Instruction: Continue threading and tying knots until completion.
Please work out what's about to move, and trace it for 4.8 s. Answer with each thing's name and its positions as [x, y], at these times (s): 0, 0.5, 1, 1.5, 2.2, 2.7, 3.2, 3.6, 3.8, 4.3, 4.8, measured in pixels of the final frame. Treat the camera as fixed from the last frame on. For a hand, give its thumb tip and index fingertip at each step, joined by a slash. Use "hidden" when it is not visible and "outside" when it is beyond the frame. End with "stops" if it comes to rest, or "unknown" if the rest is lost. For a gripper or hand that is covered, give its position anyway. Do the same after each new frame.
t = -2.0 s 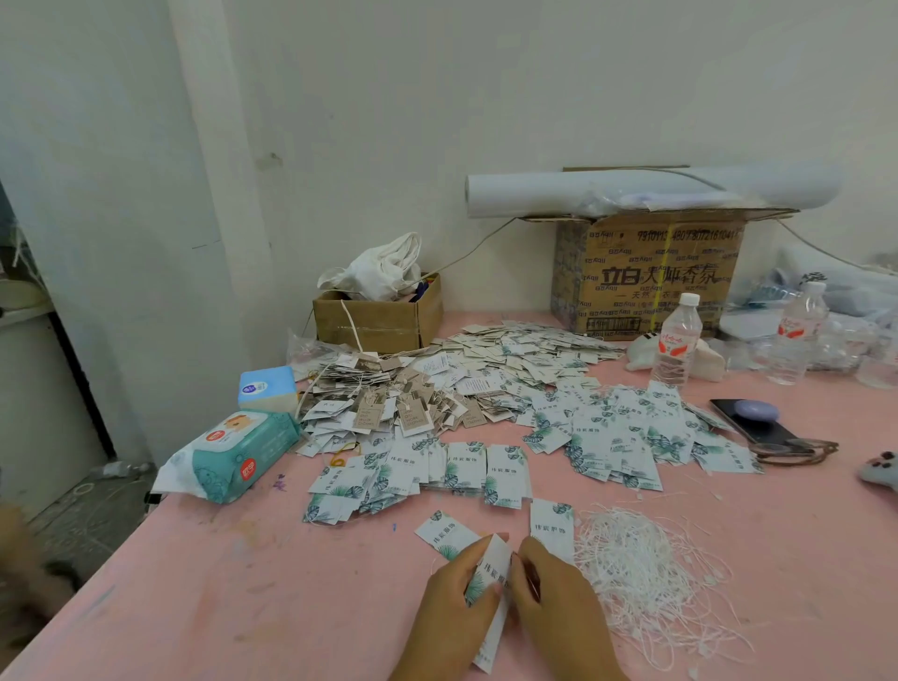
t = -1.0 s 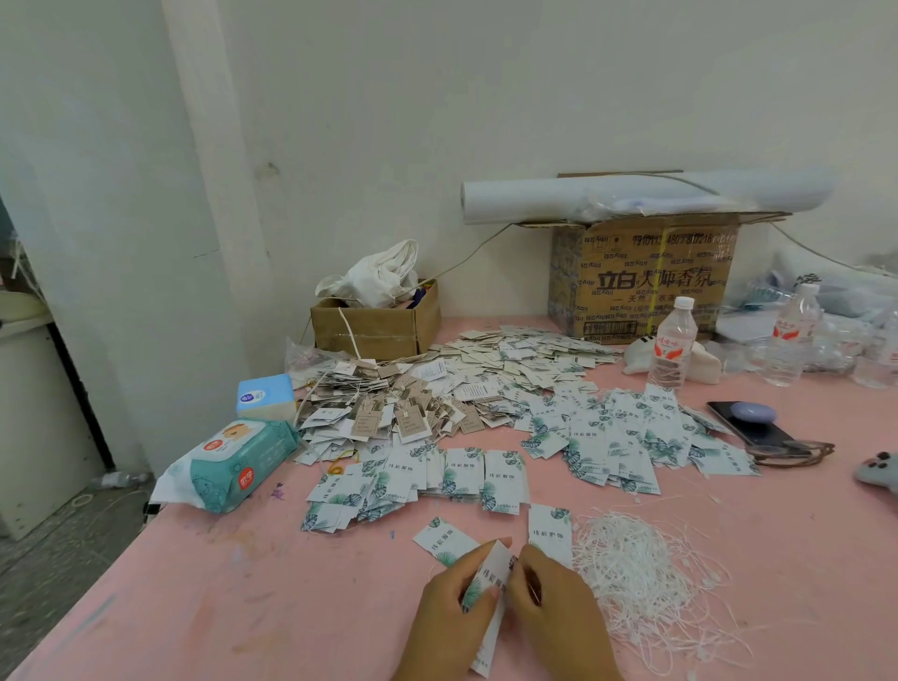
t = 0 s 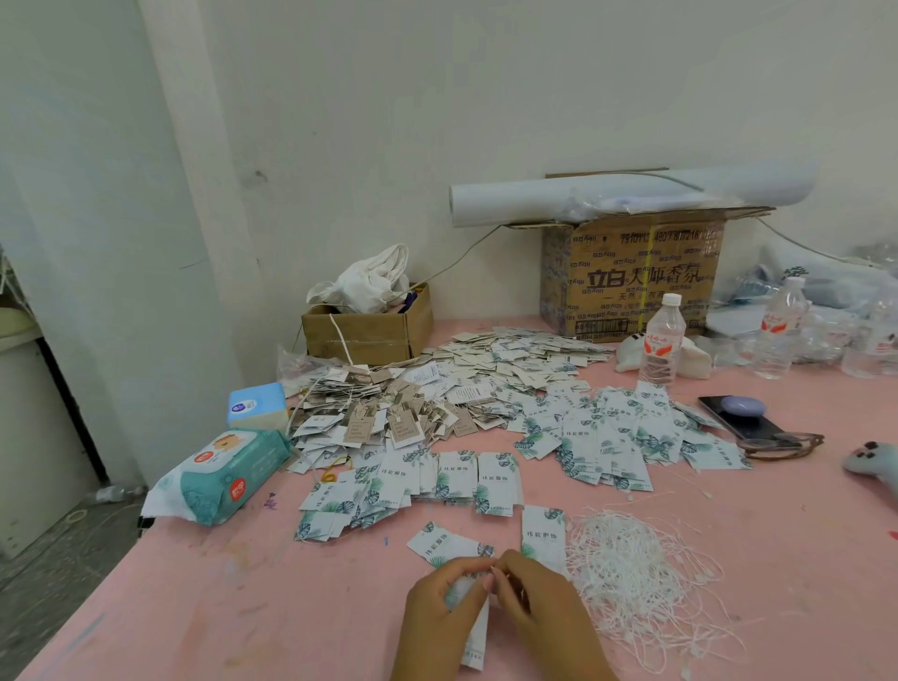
left hand: [491, 581]/[500, 566] [489, 583]/[504, 571] [485, 576]/[500, 567] [492, 581]/[504, 577] [486, 582]/[500, 587] [481, 583]/[498, 581] [487, 578]/[471, 512] [493, 589]/[495, 540] [479, 590]/[494, 536] [483, 592]/[502, 542] [485, 591]/[498, 543]
right hand: [487, 571]/[491, 586] [489, 577]/[498, 599] [491, 571]/[500, 596] [490, 571]/[506, 601] [491, 571]/[504, 601] [491, 568]/[510, 601] [497, 560]/[511, 590] stops

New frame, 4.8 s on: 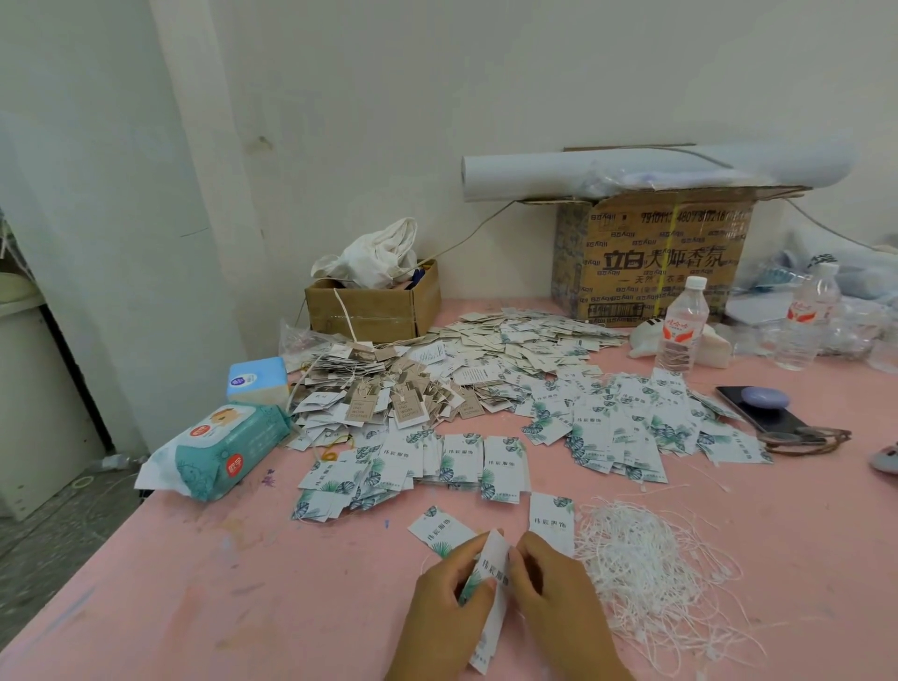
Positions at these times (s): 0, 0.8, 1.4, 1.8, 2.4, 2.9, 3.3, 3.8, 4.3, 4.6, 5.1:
white leaf-print tag set: [485, 595] [482, 583] [481, 586] [471, 586] [468, 584] [468, 583] [469, 583] [470, 584] [473, 588] [477, 587] [482, 583]
thin white string: hidden [509, 548] [504, 547] [495, 556] [503, 563] [505, 566] [504, 565] [507, 565] [513, 569] [515, 568] [522, 564]
left hand: [489, 581]/[505, 533] [483, 560]/[496, 518] [477, 563]/[509, 532] [494, 562]/[505, 547] [489, 556]/[497, 564] [483, 556]/[495, 568] [483, 556]/[492, 573] [485, 554]/[497, 572] [487, 563]/[501, 578] [484, 569]/[503, 577] [483, 566]/[471, 503]
right hand: [505, 552]/[520, 580] [505, 559]/[518, 588] [502, 549]/[508, 580] [493, 557]/[492, 572] [488, 567]/[493, 568] [483, 571]/[485, 567] [487, 570]/[487, 571] [489, 569]/[489, 572] [489, 567]/[496, 571] [492, 564]/[499, 568] [499, 558]/[504, 563]

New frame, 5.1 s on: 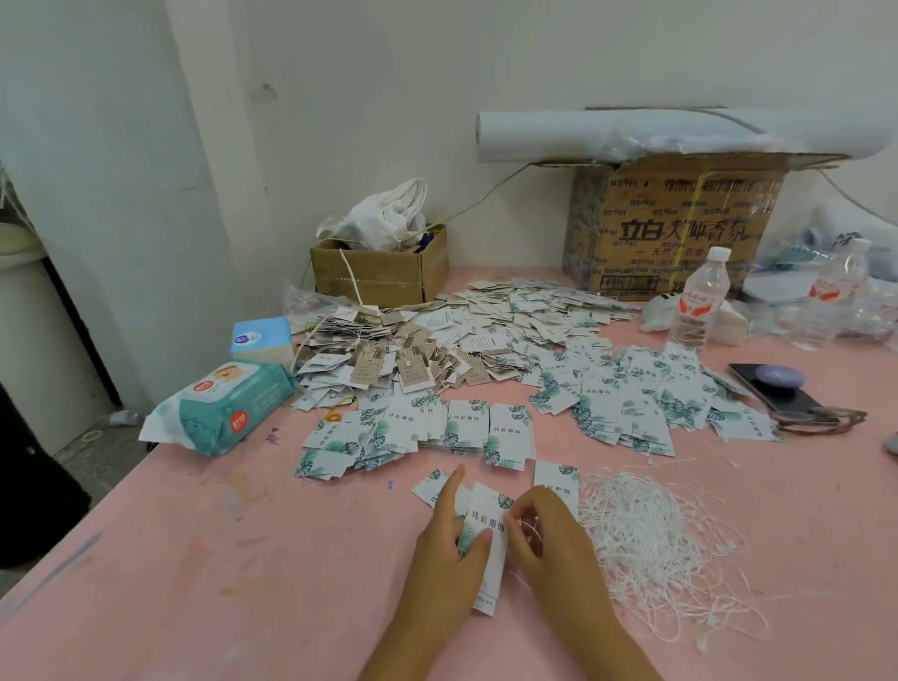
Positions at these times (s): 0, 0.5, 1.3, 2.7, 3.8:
white leaf-print tag set: [485, 545] [487, 548] [493, 557] [513, 565] [486, 538]
left hand: [487, 528]/[478, 467] [492, 531]/[489, 494] [505, 541]/[503, 505] [513, 539]/[516, 515] [476, 514]/[470, 516]
right hand: [504, 522]/[508, 526] [508, 517]/[511, 519] [515, 515]/[515, 514] [507, 513]/[519, 527] [530, 515]/[519, 514]

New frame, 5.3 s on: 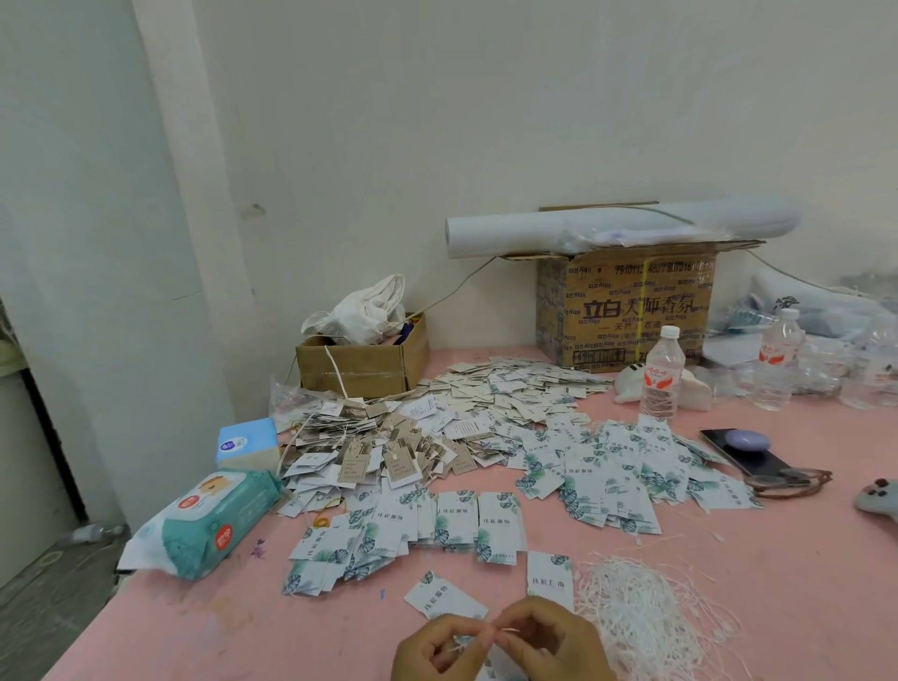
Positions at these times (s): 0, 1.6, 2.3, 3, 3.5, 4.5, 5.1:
left hand: [495, 636]/[491, 637] [499, 643]/[495, 660] [496, 641]/[496, 655] [492, 647]/[494, 653] [491, 634]/[494, 646] [486, 639]/[491, 656] [493, 654]/[499, 667]
right hand: [487, 645]/[491, 633] [497, 639]/[503, 641] [497, 636]/[503, 641] [501, 636]/[503, 641] [512, 615]/[515, 621] [486, 624]/[486, 623] [496, 631]/[484, 621]

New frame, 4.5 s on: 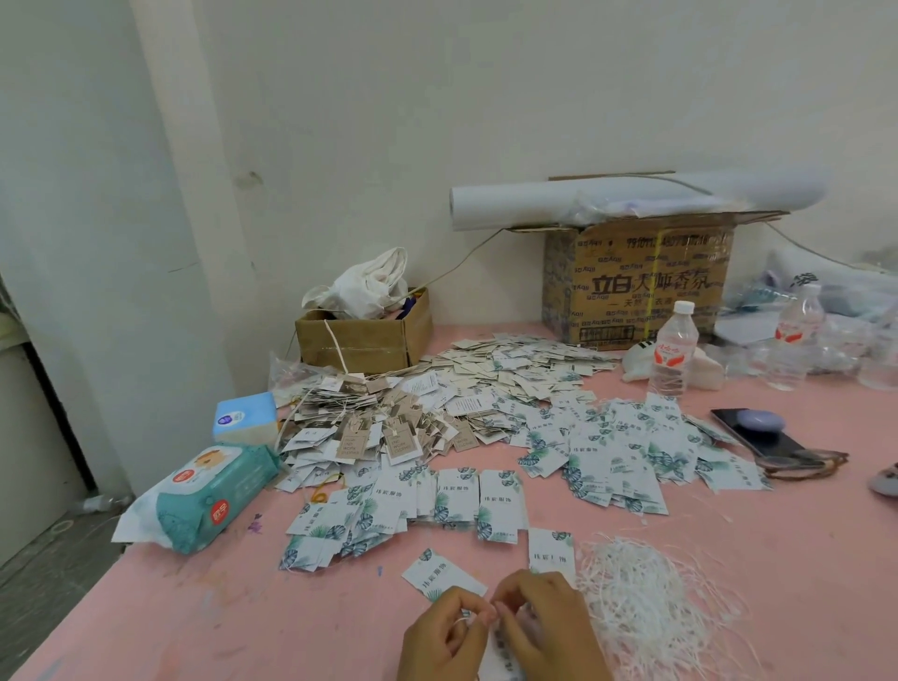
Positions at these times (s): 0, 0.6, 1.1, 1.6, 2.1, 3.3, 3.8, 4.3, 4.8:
white leaf-print tag set: [498, 657] [498, 657] [498, 657] [503, 646] [473, 614] [492, 642] [509, 653] outside outside
thin white string: [487, 611] [486, 621] [482, 617] [483, 607] hidden hidden hidden [486, 583] [500, 571]
left hand: [485, 619]/[489, 636] [491, 633]/[498, 647] [482, 622]/[488, 638] [483, 601]/[494, 608] [452, 593]/[460, 598] [466, 594]/[461, 618] [486, 609]/[482, 629] [427, 594]/[445, 601] [460, 616]/[466, 572]
right hand: [485, 603]/[485, 603] [495, 610]/[484, 600] [483, 609]/[476, 591] [486, 592]/[488, 593] [517, 591]/[508, 595] [542, 593]/[521, 543] [500, 606]/[509, 629] [541, 583]/[536, 579] [540, 582]/[523, 570]

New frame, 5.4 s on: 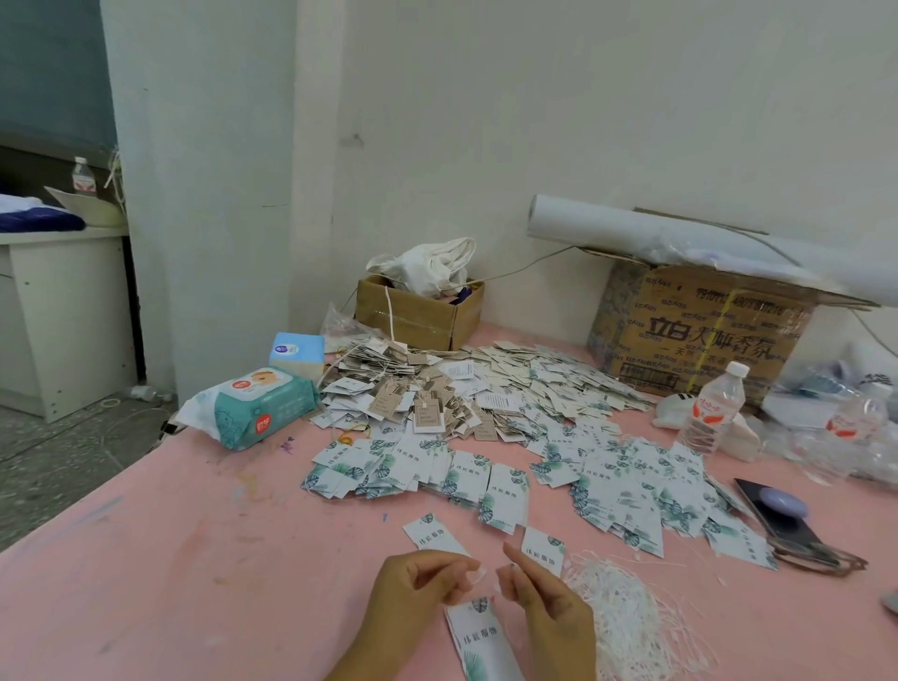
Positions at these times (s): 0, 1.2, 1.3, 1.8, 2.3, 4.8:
thin white string: [488, 573] [480, 578] [480, 579] [481, 582] [481, 585] [485, 594]
left hand: [468, 570]/[477, 569] [481, 610]/[470, 587] [481, 604]/[469, 591] [477, 600]/[474, 598] [494, 600]/[472, 596] [497, 595]/[468, 592]
right hand: [508, 580]/[503, 555] [479, 593]/[489, 601] [475, 596]/[484, 603] [470, 595]/[477, 596] [466, 595]/[479, 605] [552, 546]/[512, 560]

